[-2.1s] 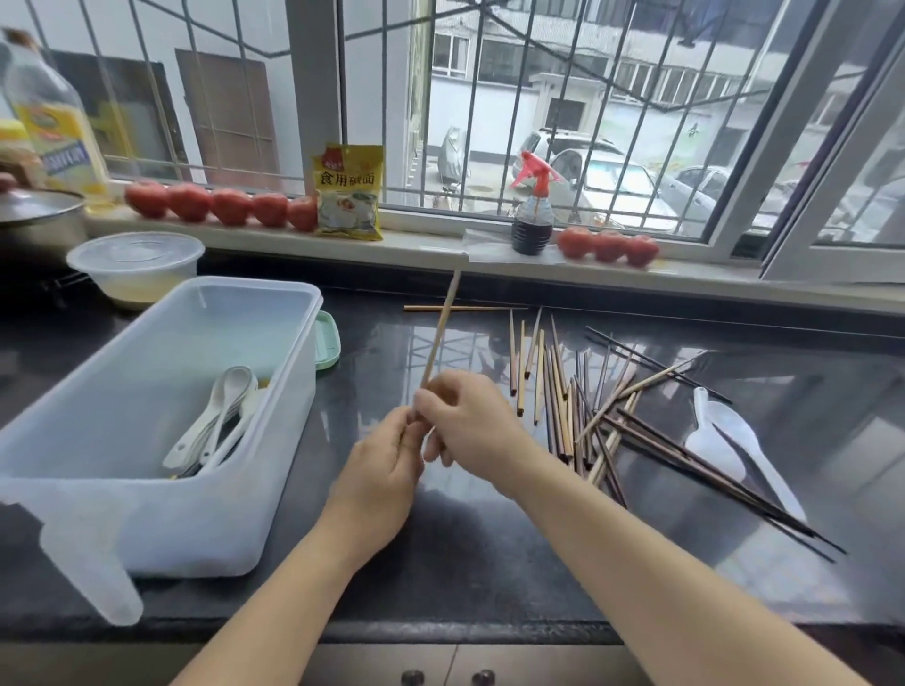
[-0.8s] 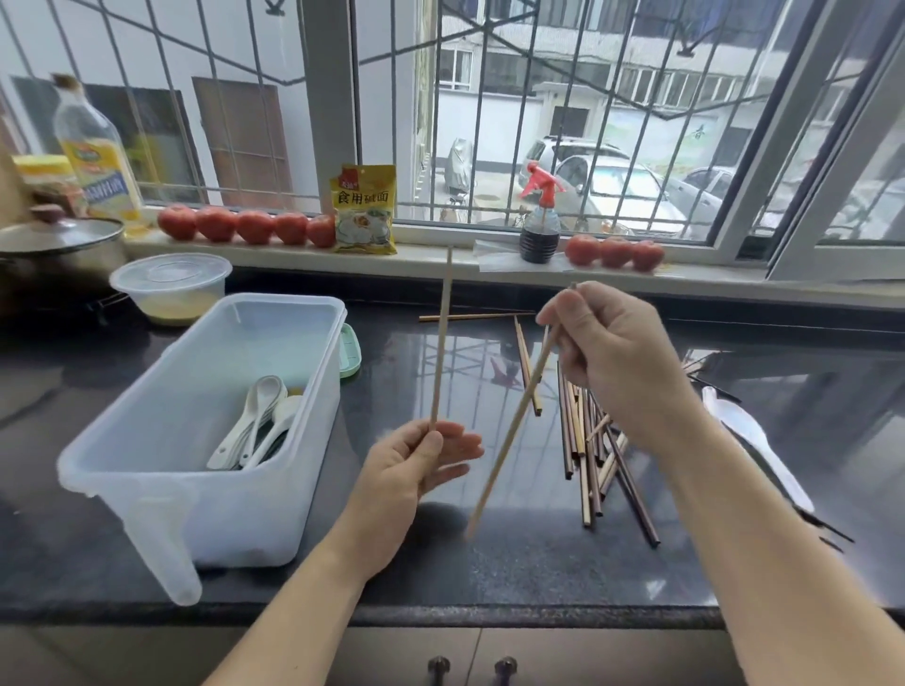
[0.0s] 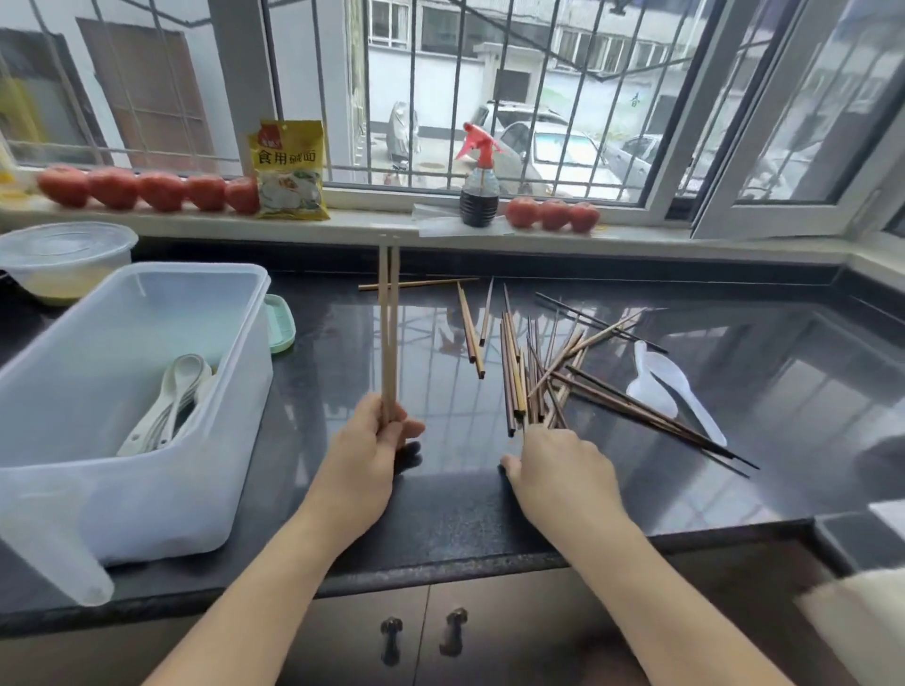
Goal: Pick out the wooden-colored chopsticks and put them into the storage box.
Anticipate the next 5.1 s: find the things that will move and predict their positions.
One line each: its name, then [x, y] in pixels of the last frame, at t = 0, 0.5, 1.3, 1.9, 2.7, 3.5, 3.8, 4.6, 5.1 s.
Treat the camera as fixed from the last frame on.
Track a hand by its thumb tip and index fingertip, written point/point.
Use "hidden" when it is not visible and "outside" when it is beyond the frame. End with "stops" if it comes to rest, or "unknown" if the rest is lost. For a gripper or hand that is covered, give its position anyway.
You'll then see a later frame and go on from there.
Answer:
bunch of light wooden chopsticks: [389, 339] [360, 335] [427, 378] [418, 367] [423, 386] [400, 377] [418, 356] [350, 280] outside
light wooden chopstick: [394, 339] [364, 335] hidden hidden hidden hidden hidden hidden hidden
light wooden chopstick: hidden hidden [575, 415] [575, 415] [576, 370] [455, 347] [424, 355] hidden hidden
left hand: [395, 423]/[405, 428] [376, 409]/[388, 418] [445, 434]/[463, 427] [437, 433]/[453, 425] [437, 430]/[456, 424] [431, 425]/[445, 418] [434, 432]/[450, 414] [350, 420]/[381, 408] outside
right hand: [506, 446]/[528, 450] [557, 455]/[556, 464] [456, 463]/[458, 480] [541, 458]/[542, 460] [585, 422]/[562, 419] [481, 440]/[469, 420] [442, 446]/[424, 447] [383, 349]/[364, 358] [155, 336]/[171, 351]

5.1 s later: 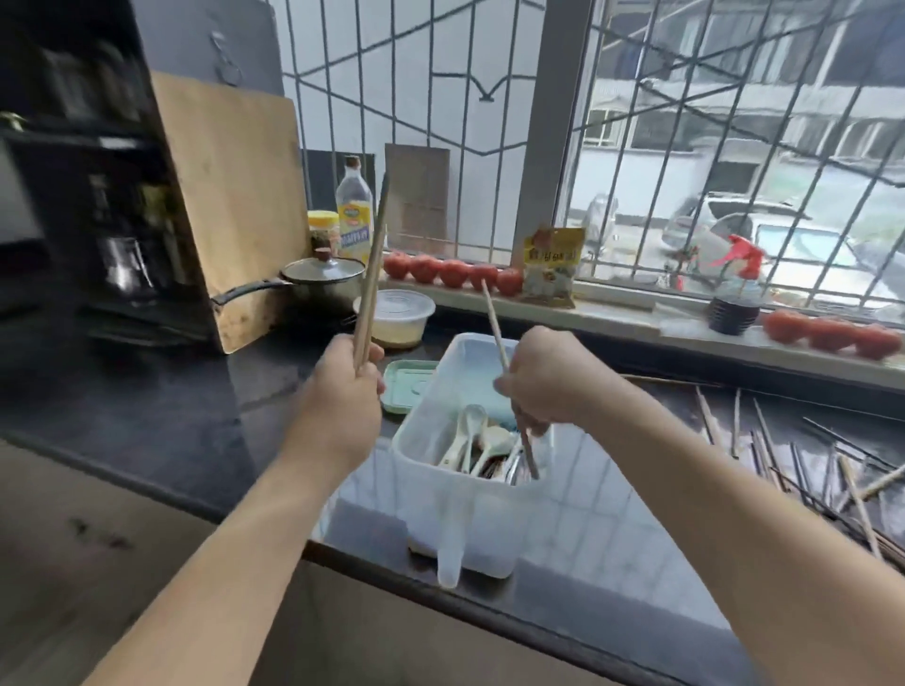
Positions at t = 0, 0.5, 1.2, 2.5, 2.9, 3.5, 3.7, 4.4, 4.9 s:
bunch of light wooden chopsticks: [369, 290] [445, 290] [414, 284] [456, 284] [448, 293] [480, 450] stops
left hand: [363, 361]/[382, 358] [433, 339]/[444, 353] [420, 332]/[431, 356] [432, 344]/[448, 369] [437, 339]/[452, 364] [430, 330]/[441, 364] [434, 332]/[443, 369] [439, 328]/[445, 370] [445, 328]/[448, 374]
right hand: [507, 395]/[516, 409] [485, 383]/[487, 404] [500, 394]/[504, 422] [487, 405]/[492, 429] [489, 354]/[484, 371] [496, 384]/[498, 410] [483, 426]/[483, 453] [494, 435]/[492, 452] [498, 434]/[493, 457]

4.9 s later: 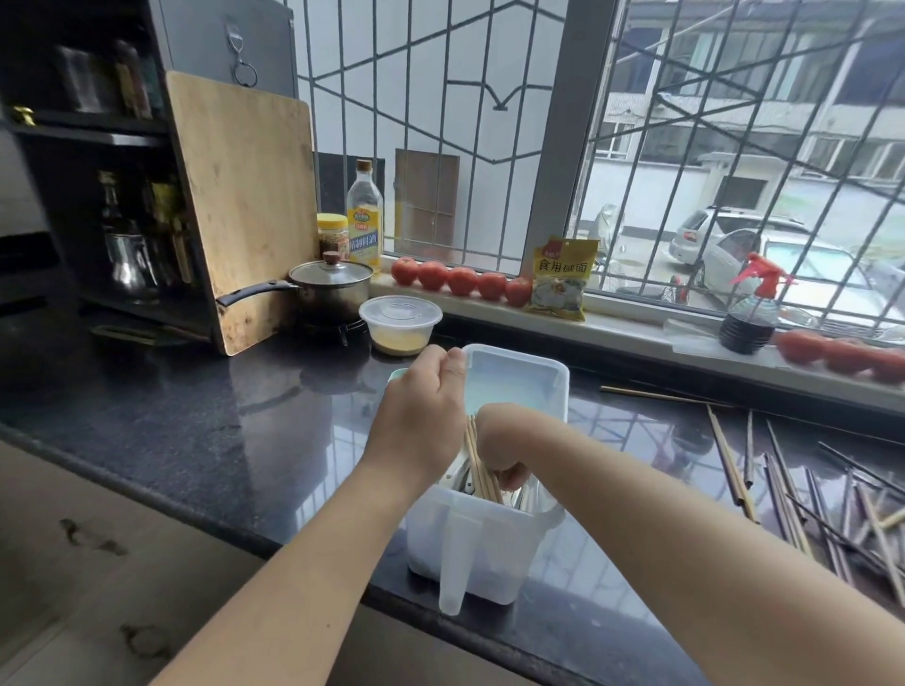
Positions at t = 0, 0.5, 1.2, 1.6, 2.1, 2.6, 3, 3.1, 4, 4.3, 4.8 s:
bunch of dark brown chopsticks: [730, 461] [730, 461] [730, 461] [737, 450] [664, 461] [648, 456] [614, 454] [611, 452] [626, 460] [666, 495] [707, 436]
small bunch of brown chopsticks: hidden [793, 532] [793, 532] [793, 532] [793, 532] [793, 532] [797, 497] [793, 492] [741, 528] [771, 445] [714, 431]
left hand: [458, 342]/[459, 390] [531, 368]/[517, 409] [715, 531]/[706, 539] [735, 482]/[712, 464] [659, 486]/[640, 490] [655, 508]/[665, 537] [636, 515]/[656, 508] [634, 509]/[658, 507] [654, 526]/[676, 533] [712, 531]/[739, 530] [717, 487]/[731, 488]
right hand: [506, 452]/[501, 476] [558, 368]/[559, 386] outside outside outside outside [792, 550]/[794, 531] [787, 544]/[795, 525] [788, 612]/[794, 588] [779, 517]/[756, 499] [757, 472]/[692, 461]

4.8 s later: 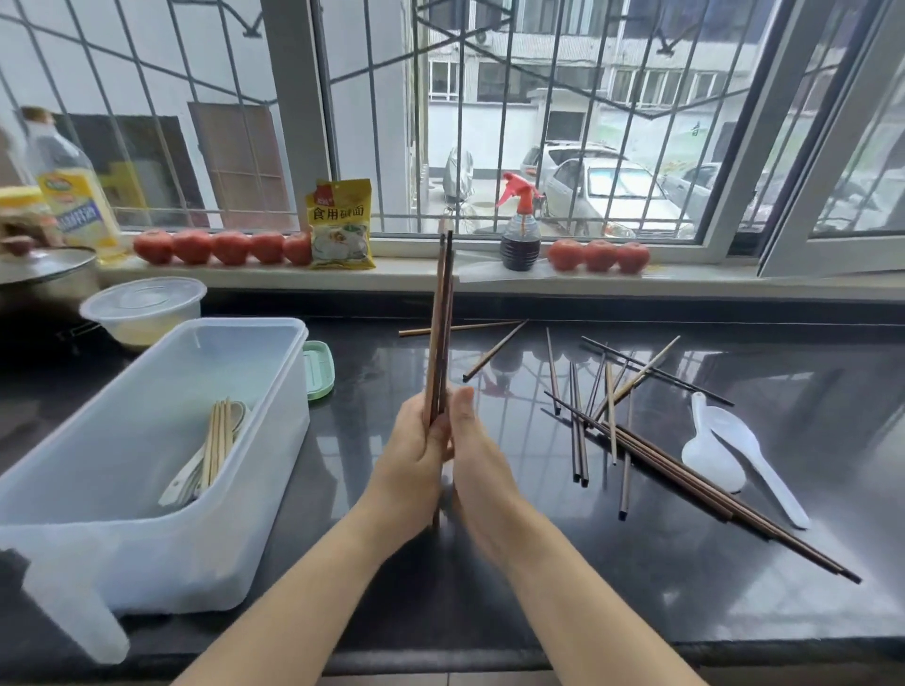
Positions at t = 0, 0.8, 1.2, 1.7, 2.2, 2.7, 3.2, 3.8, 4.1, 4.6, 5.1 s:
bunch of dark brown chopsticks: [438, 361] [346, 309] [336, 313] [435, 343] [471, 328] [433, 322] [415, 350] [387, 295] [361, 321] [343, 327] [348, 322]
golden-brown chopstick: [455, 327] [455, 327] [461, 342] [507, 350] [507, 307] hidden hidden hidden hidden hidden hidden
brown chopstick: [495, 351] [454, 353] [431, 356] [495, 352] [483, 309] hidden hidden hidden hidden hidden hidden
pair of dark chopsticks: [578, 424] [578, 424] [578, 424] [578, 424] [578, 424] [569, 390] [528, 385] hidden hidden hidden hidden
dark reddish chopstick: [553, 371] [553, 371] [553, 371] [553, 371] [553, 371] [553, 371] [553, 371] [553, 371] [440, 349] [432, 336] [471, 396]
left hand: [447, 408]/[460, 405] [377, 342]/[391, 363] [371, 344]/[386, 358] [451, 379]/[455, 394] [491, 390]/[499, 376] [449, 366]/[453, 356] [442, 373]/[448, 387] [397, 337]/[397, 365] [387, 361]/[390, 382] [378, 358]/[384, 368] [387, 353]/[392, 376]
right hand: [453, 386]/[410, 391] [466, 335]/[470, 336] [438, 345]/[442, 351] [497, 396]/[496, 416] [478, 345]/[446, 360] [573, 444]/[578, 425] [536, 434]/[531, 442] [438, 379]/[432, 364] [409, 384]/[406, 387] [365, 379]/[381, 359] [483, 427]/[475, 425]

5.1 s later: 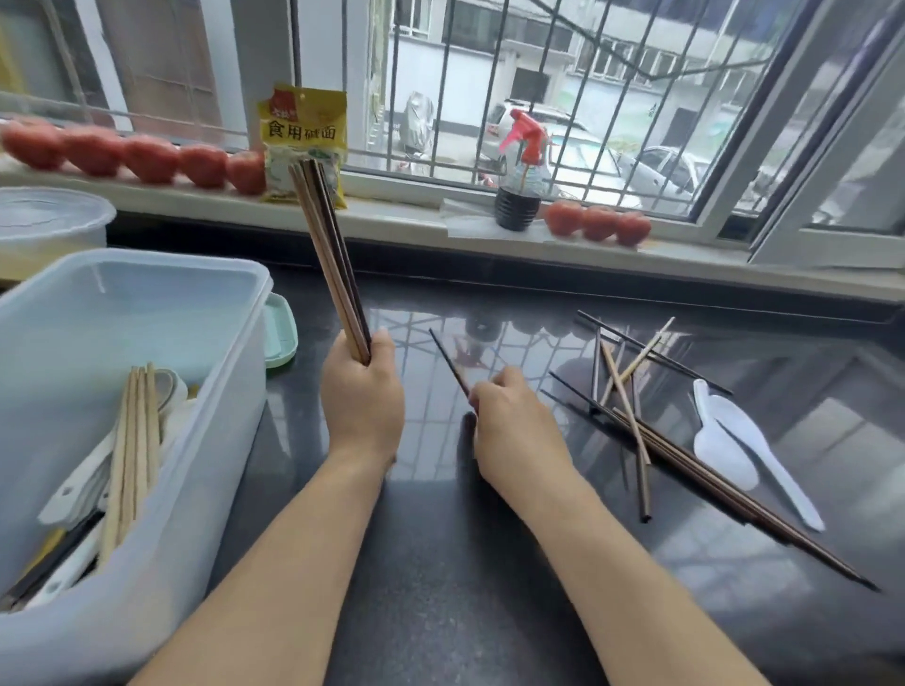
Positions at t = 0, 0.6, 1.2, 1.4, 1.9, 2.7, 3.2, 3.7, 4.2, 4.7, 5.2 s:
bunch of dark brown chopsticks: [338, 276] [474, 367] [473, 352] [466, 310] [530, 340] [520, 340] [520, 339] [519, 338] [514, 345] [496, 372] [531, 341]
dark reddish chopstick: [455, 371] [473, 335] hidden hidden hidden hidden hidden hidden hidden hidden hidden
tan wooden chopstick: [625, 402] [625, 402] [638, 389] [698, 301] [627, 399] [532, 326] [531, 329] [528, 327] [527, 334] hidden hidden
pair of dark brown chopsticks: [651, 446] [651, 446] [651, 446] [651, 446] [651, 446] [651, 446] [694, 473] [691, 469] [689, 475] [584, 380] hidden
left hand: [381, 320]/[388, 351] [508, 378]/[523, 397] [518, 391]/[517, 387] [499, 367]/[509, 371] [550, 418]/[561, 415] [528, 412]/[523, 419] [527, 410]/[526, 417] [528, 411]/[527, 417] [530, 410]/[527, 418] [538, 399]/[542, 399] [531, 410]/[523, 418]
right hand: [490, 416]/[480, 413] [521, 452]/[503, 436] [669, 417]/[661, 417] [745, 354]/[720, 343] [699, 250]/[667, 300] [803, 551]/[777, 508] [726, 519]/[728, 505] [712, 512]/[709, 500] [709, 509]/[701, 507] [578, 462]/[554, 466] [620, 473]/[606, 440]

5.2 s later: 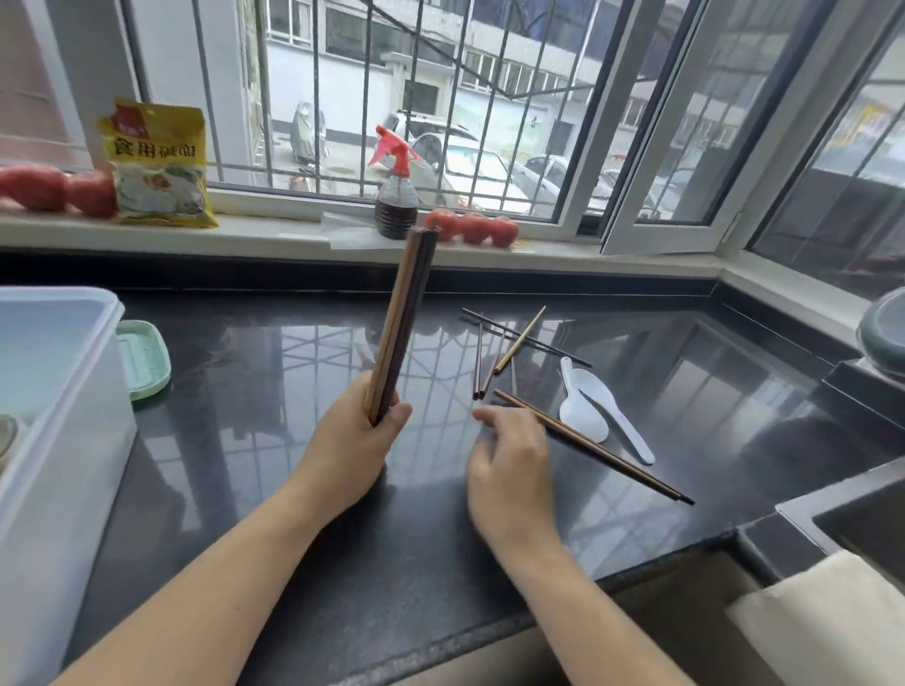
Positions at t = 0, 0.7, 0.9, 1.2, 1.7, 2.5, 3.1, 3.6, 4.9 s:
bunch of dark brown chopsticks: [396, 337] [362, 348] [371, 351] [389, 383] [351, 347] [373, 329] [350, 306] [341, 311] [312, 312]
few brown chopsticks: [591, 446] [601, 456] [618, 457] [527, 429] [376, 360] hidden hidden hidden hidden
mixed brown and yellow chopsticks: [502, 351] [502, 351] [502, 351] [502, 351] [502, 351] [502, 351] [504, 353] [485, 345] [483, 388]
left hand: [404, 399]/[394, 407] [389, 388]/[382, 398] [397, 395]/[389, 404] [425, 408]/[418, 421] [399, 367]/[408, 382] [383, 398]/[384, 388] [379, 371]/[350, 393] [374, 373]/[346, 394] [354, 369]/[337, 378]
right hand: [487, 441]/[474, 416] [575, 475]/[571, 463] [593, 472]/[594, 459] [511, 451]/[505, 418] [448, 469]/[406, 399] [488, 444]/[470, 419] [518, 342]/[532, 326] [469, 368]/[474, 356] [510, 434]/[512, 417]

